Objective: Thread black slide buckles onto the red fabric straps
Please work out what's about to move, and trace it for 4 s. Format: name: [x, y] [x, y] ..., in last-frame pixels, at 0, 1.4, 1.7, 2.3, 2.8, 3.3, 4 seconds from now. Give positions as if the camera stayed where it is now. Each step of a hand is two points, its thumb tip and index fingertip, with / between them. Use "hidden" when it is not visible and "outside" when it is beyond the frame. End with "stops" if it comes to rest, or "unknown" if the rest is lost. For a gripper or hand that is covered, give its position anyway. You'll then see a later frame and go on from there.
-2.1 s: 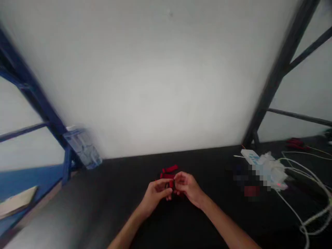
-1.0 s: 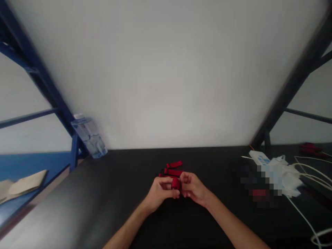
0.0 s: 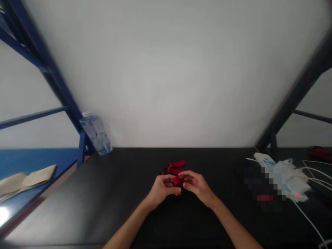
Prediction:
left hand: [182, 191]/[182, 183] [179, 181]/[178, 185] [171, 176]/[169, 179] [181, 188]/[180, 179] [181, 184]/[179, 189] [177, 180]/[174, 189] [171, 173]/[171, 173]
right hand: [181, 186]/[179, 177] [182, 190]/[181, 178] [184, 186]/[184, 174] [184, 186]/[183, 173] [180, 194]/[179, 180] [178, 191]/[177, 181] [184, 189]/[185, 174]

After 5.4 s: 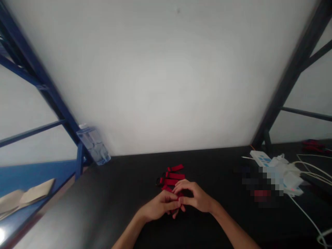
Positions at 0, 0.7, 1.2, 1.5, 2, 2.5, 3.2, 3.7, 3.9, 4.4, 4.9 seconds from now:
red fabric strap: [179, 199] [176, 192] [179, 192] [180, 197] [179, 211] [182, 191] [185, 195] [186, 188] [186, 190] [180, 199] [175, 202]
black slide buckle: hidden hidden hidden hidden hidden hidden hidden hidden [190, 184] [199, 180] hidden
left hand: [182, 202]/[185, 213] [171, 186]/[169, 193] [177, 195]/[175, 188] [161, 190]/[161, 184] [170, 195]/[172, 192] [186, 195]/[183, 189] [189, 192]/[188, 191] [187, 186]/[186, 186] [188, 188]/[188, 188] [193, 198]/[193, 191] [160, 188]/[161, 177]
right hand: [180, 202]/[177, 195] [180, 192]/[185, 199] [183, 187]/[188, 198] [186, 182]/[187, 191] [195, 189]/[187, 183] [190, 197]/[186, 185] [188, 195]/[190, 190] [187, 189]/[188, 186] [191, 187]/[190, 185] [200, 183]/[197, 181] [186, 176]/[185, 179]

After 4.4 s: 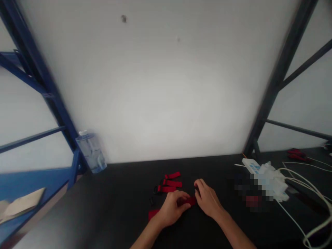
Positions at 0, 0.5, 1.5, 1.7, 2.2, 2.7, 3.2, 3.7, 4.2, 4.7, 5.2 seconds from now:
red fabric strap: [167, 189] [167, 189] [179, 179] [178, 180] [181, 182] [179, 181] [180, 179] [181, 179] [180, 181] [180, 179] [179, 183]
left hand: [191, 204]/[191, 198] [159, 196]/[160, 184] [178, 186]/[176, 180] [176, 187]/[175, 182] [178, 192]/[176, 183] [174, 186]/[172, 184] [171, 183]/[170, 183] [173, 183]/[172, 185] [174, 186]/[172, 188] [173, 184]/[176, 183] [176, 190]/[174, 189]
right hand: [198, 190]/[195, 188] [185, 183]/[184, 186] [178, 188]/[177, 192] [177, 191]/[174, 195] [179, 183]/[178, 183] [178, 191]/[177, 180] [180, 187]/[180, 177] [179, 188]/[179, 178] [177, 193]/[177, 182] [177, 191]/[178, 181] [175, 199]/[175, 186]

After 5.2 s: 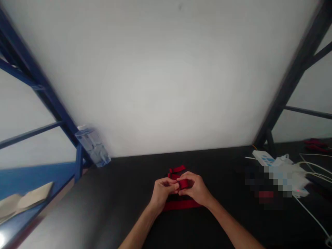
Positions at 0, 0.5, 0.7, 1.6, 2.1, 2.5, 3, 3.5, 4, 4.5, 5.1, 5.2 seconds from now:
red fabric strap: [183, 183] [184, 184] [184, 185] [182, 178] [190, 174] [190, 181] [188, 180] [184, 178] [187, 184] [184, 181] [186, 185] [187, 185]
left hand: [180, 185]/[178, 184] [182, 183]/[182, 180] [182, 183]/[183, 181] [180, 183]/[173, 178] [181, 182]/[178, 177] [181, 184]/[178, 182] [178, 181]/[179, 180] [178, 182]/[180, 181] [180, 183]/[182, 181] [177, 182]/[179, 179] [176, 184]/[181, 183] [175, 185]/[181, 184]
right hand: [178, 195]/[178, 181] [180, 189]/[178, 179] [181, 186]/[178, 180] [183, 179]/[181, 179] [183, 179]/[184, 178] [184, 181]/[185, 183] [186, 180]/[185, 180] [190, 179]/[188, 179] [187, 184]/[183, 185] [186, 182]/[182, 182] [181, 186]/[185, 189] [181, 187]/[186, 190]

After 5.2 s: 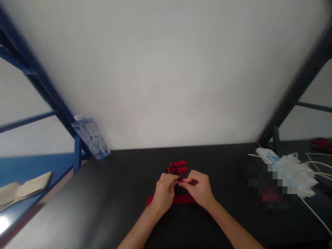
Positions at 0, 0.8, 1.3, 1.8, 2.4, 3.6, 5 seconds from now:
red fabric strap: [187, 181] [183, 184] [188, 175] [186, 179] [185, 181] [170, 201] [173, 198]
red fabric strap: [179, 169] [179, 169] [179, 169] [179, 169] [179, 169] [179, 169] [183, 175]
left hand: [175, 180]/[181, 180] [182, 184]/[182, 187] [174, 177]/[175, 181] [169, 173]/[167, 178] [178, 179]/[179, 173] [158, 178]/[157, 172] [170, 202]/[171, 190]
right hand: [180, 183]/[186, 187] [186, 176]/[186, 179] [188, 176]/[188, 171] [205, 162]/[204, 161] [193, 167]/[189, 168] [182, 192]/[183, 194] [179, 180]/[176, 172]

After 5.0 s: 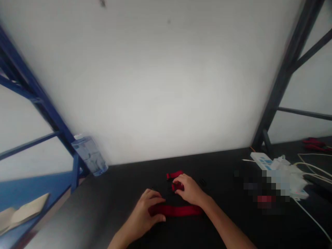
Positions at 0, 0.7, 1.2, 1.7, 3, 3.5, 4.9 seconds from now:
red fabric strap: [177, 187] [171, 179] [172, 177] [172, 178] [169, 183] [170, 182] [178, 183]
left hand: [167, 216]/[168, 203] [172, 178]/[173, 177] [165, 176]/[166, 174] [165, 179]/[163, 175] [171, 182]/[171, 184] [169, 180]/[171, 180] [173, 184]/[175, 182]
right hand: [177, 192]/[173, 184] [176, 180]/[175, 173] [180, 184]/[178, 173] [180, 184]/[178, 174] [175, 185]/[173, 179] [176, 185]/[174, 177] [173, 190]/[173, 180]

